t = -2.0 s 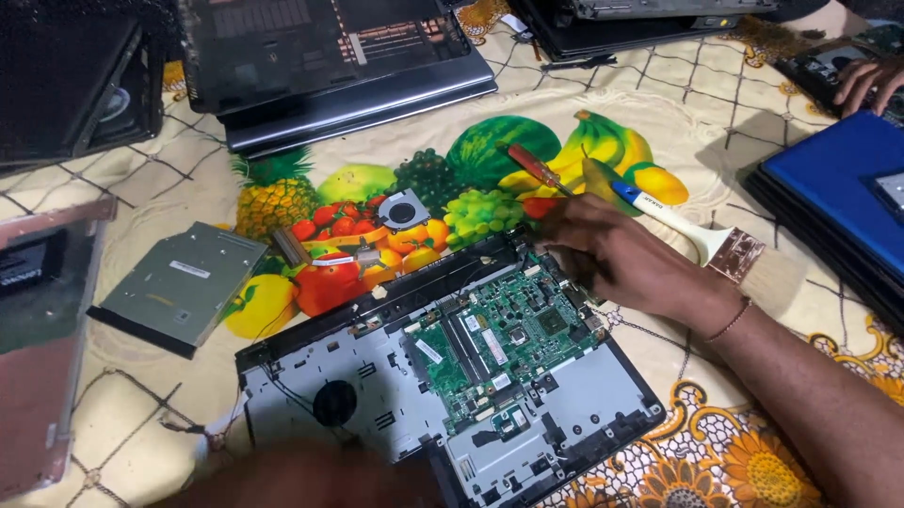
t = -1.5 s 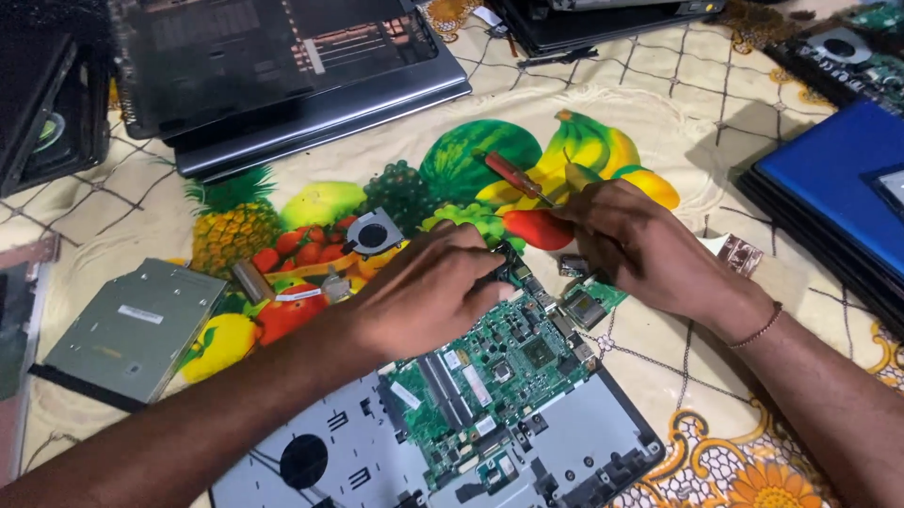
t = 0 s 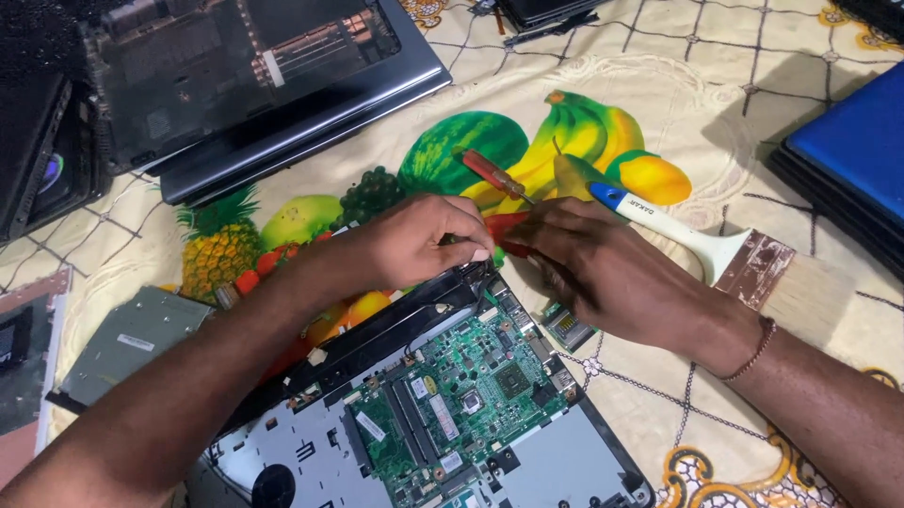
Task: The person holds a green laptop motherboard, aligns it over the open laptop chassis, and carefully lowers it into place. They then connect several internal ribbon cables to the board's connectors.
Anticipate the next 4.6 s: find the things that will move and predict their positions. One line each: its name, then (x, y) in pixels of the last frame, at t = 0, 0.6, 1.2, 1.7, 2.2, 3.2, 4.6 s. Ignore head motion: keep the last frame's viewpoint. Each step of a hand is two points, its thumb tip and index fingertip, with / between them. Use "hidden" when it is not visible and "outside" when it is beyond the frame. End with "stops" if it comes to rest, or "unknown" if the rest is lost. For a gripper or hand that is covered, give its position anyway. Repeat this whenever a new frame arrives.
left hand: (483, 257)/(497, 253) (478, 256)/(491, 243) (475, 255)/(493, 255) (453, 257)/(484, 261) (441, 266)/(492, 257) (483, 286)/(473, 285) (463, 301)/(470, 301)
right hand: (537, 271)/(499, 240) (535, 288)/(480, 251) (536, 289)/(483, 270) (546, 302)/(493, 257) (547, 268)/(527, 223) (536, 306)/(476, 282) (543, 272)/(508, 242)

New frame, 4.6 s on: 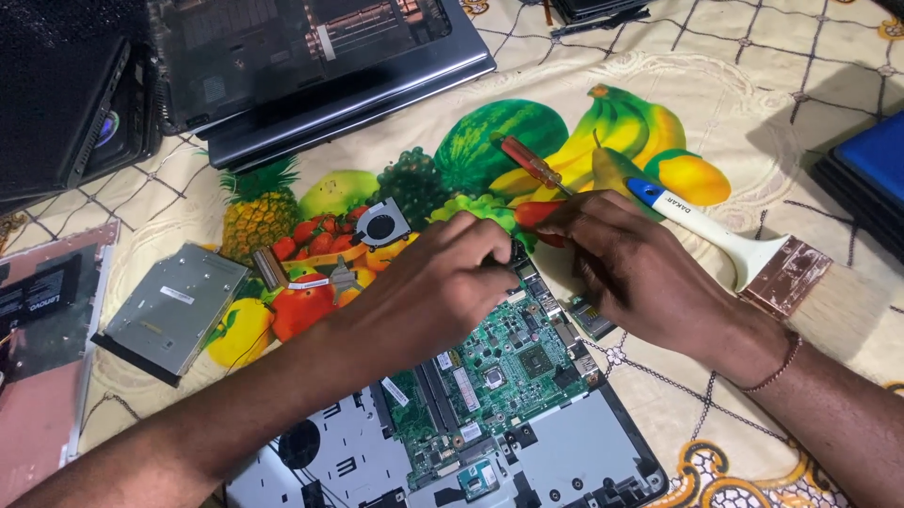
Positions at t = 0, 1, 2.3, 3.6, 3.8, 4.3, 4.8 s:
thin black laptop cable: (514, 264) (524, 269) (512, 266) (499, 277) (500, 274) (508, 267) (502, 273)
left hand: (495, 281)/(503, 281) (491, 272)/(505, 274) (503, 263)/(474, 284) (454, 259)/(483, 247) (471, 271)/(478, 282) (483, 288)/(490, 296) (502, 291)/(489, 296)
right hand: (577, 261)/(545, 228) (547, 306)/(534, 296) (588, 285)/(521, 220) (586, 283)/(527, 212) (583, 282)/(526, 213) (564, 277)/(524, 211) (570, 283)/(539, 260)

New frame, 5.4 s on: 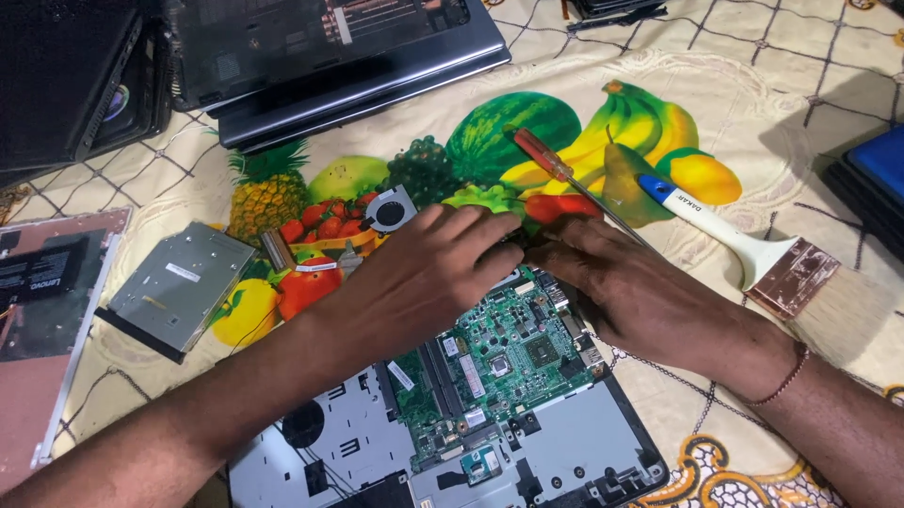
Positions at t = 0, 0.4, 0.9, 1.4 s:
thin black laptop cable: (500, 270) (495, 275) (486, 282) (477, 284)
left hand: (486, 258)/(511, 249) (459, 286)/(469, 262) (437, 307)/(469, 298) (434, 299)/(450, 302)

